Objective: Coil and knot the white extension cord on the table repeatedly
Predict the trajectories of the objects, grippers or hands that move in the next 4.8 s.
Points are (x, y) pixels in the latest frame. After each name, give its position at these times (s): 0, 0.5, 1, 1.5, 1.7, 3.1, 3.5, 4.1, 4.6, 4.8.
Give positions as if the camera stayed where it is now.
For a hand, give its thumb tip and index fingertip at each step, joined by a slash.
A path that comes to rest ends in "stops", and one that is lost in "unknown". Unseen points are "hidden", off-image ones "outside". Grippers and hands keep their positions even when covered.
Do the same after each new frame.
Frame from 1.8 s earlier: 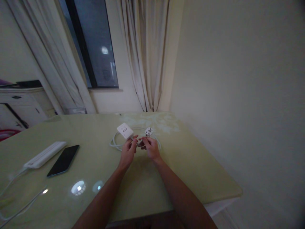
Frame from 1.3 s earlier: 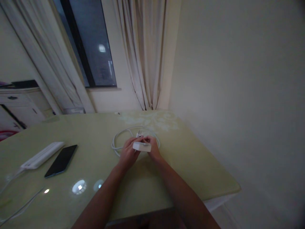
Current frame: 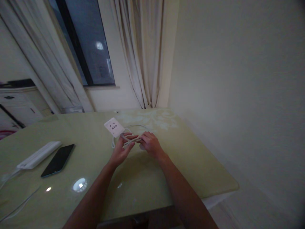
white extension cord with socket block and plug: (130, 137) (131, 142) (131, 141) (124, 140) (121, 142) (143, 142) (146, 141) (138, 128) (139, 134) (140, 134)
left hand: (134, 142)/(133, 136) (126, 137)/(128, 138) (125, 135)/(129, 138) (117, 133)/(120, 131) (101, 133)/(102, 134) (60, 136)/(67, 141) (44, 128)/(55, 132) (129, 132)/(132, 131) (136, 143)/(140, 138) unknown
right hand: (138, 141)/(139, 141) (132, 150)/(130, 152) (132, 149)/(125, 145) (128, 153)/(123, 148) (127, 153)/(125, 152) (194, 124)/(193, 126) (200, 100)/(198, 103) (144, 132)/(142, 134) (140, 142)/(139, 140) (140, 143)/(140, 141)

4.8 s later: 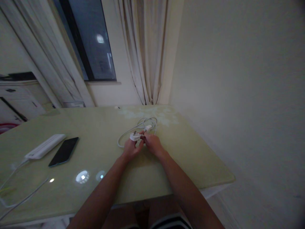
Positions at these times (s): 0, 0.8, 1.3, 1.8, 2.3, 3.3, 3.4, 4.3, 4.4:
white extension cord with socket block and plug: (142, 129) (140, 128) (141, 129) (142, 127) (144, 126) (149, 133) (149, 134) (148, 128) (148, 129)
right hand: (142, 137)/(142, 136) (140, 132)/(141, 130) (142, 131)/(140, 137) (146, 128)/(144, 132) (146, 129)/(145, 133) (154, 125)/(154, 131) (153, 125)/(153, 131) (153, 124)/(151, 125) (153, 125)/(150, 126)

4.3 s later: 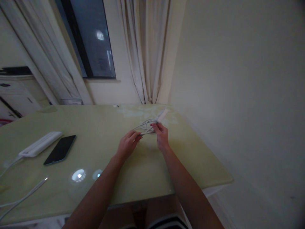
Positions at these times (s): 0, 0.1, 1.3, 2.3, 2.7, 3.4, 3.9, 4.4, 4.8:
white extension cord with socket block and plug: (148, 127) (148, 128) (143, 129) (146, 131) (147, 132) (147, 133) (149, 136) (139, 149) (142, 150)
left hand: (141, 137)/(142, 133) (143, 138)/(144, 135) (127, 127)/(121, 125) (139, 136)/(139, 134) (144, 139)/(145, 136) (148, 146)/(150, 144) (129, 150)/(134, 156) (76, 160)/(81, 173) (126, 129)/(129, 136)
right hand: (153, 123)/(150, 125) (152, 124)/(150, 125) (154, 123)/(152, 126) (155, 123)/(152, 127) (157, 123)/(154, 127) (156, 123)/(155, 129) (161, 122)/(159, 126) (170, 122)/(169, 125) (165, 121)/(162, 123)

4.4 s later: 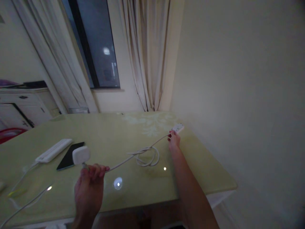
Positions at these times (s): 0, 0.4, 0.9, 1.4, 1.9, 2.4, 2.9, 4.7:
white extension cord with socket block and plug: (144, 154) (146, 155) (148, 156) (146, 156) (141, 145) (139, 145) (136, 141) hidden
left hand: (90, 163)/(93, 176) (131, 136)/(133, 142) (141, 144)/(141, 147) (144, 149)/(142, 146) (133, 135)/(130, 134) (134, 134)/(131, 133) (129, 131)/(125, 131) unknown
right hand: (172, 128)/(171, 131) (167, 127)/(164, 130) (159, 129)/(157, 131) (155, 131)/(154, 138) (149, 141)/(149, 138) (143, 143)/(145, 136) (144, 135)/(143, 128) (141, 140)/(143, 137)

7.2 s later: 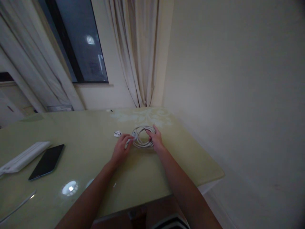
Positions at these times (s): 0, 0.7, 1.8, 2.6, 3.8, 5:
white extension cord with socket block and plug: (141, 136) (137, 138) (137, 140) (133, 143) (138, 148) (134, 156)
left hand: (132, 141)/(134, 139) (127, 136)/(124, 129) (126, 137)/(127, 131) (123, 136)/(125, 134) (126, 136)/(128, 136) (130, 141)/(132, 140)
right hand: (146, 130)/(153, 125) (142, 131)/(145, 125) (143, 132)/(148, 129) (129, 143)/(127, 140) (169, 122)/(165, 131) (139, 133)/(139, 137)

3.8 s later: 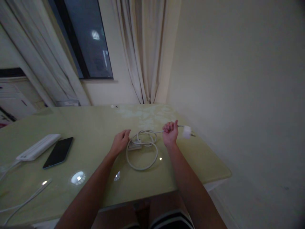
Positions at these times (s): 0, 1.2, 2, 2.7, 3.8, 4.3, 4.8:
white extension cord with socket block and plug: (143, 144) (139, 151) (131, 135) (137, 139) (132, 140) (132, 140) (141, 134)
left hand: (131, 131)/(133, 131) (135, 136)/(137, 136) (117, 129)/(119, 126) (133, 136)/(135, 131) (130, 133)/(136, 130) (124, 132)/(125, 132) (119, 134)/(116, 133)
right hand: (175, 119)/(171, 128) (144, 129)/(144, 132) (149, 128)/(150, 127) (133, 142)/(133, 137) (134, 140)/(137, 127) (138, 135)/(139, 125) (152, 126)/(157, 121)

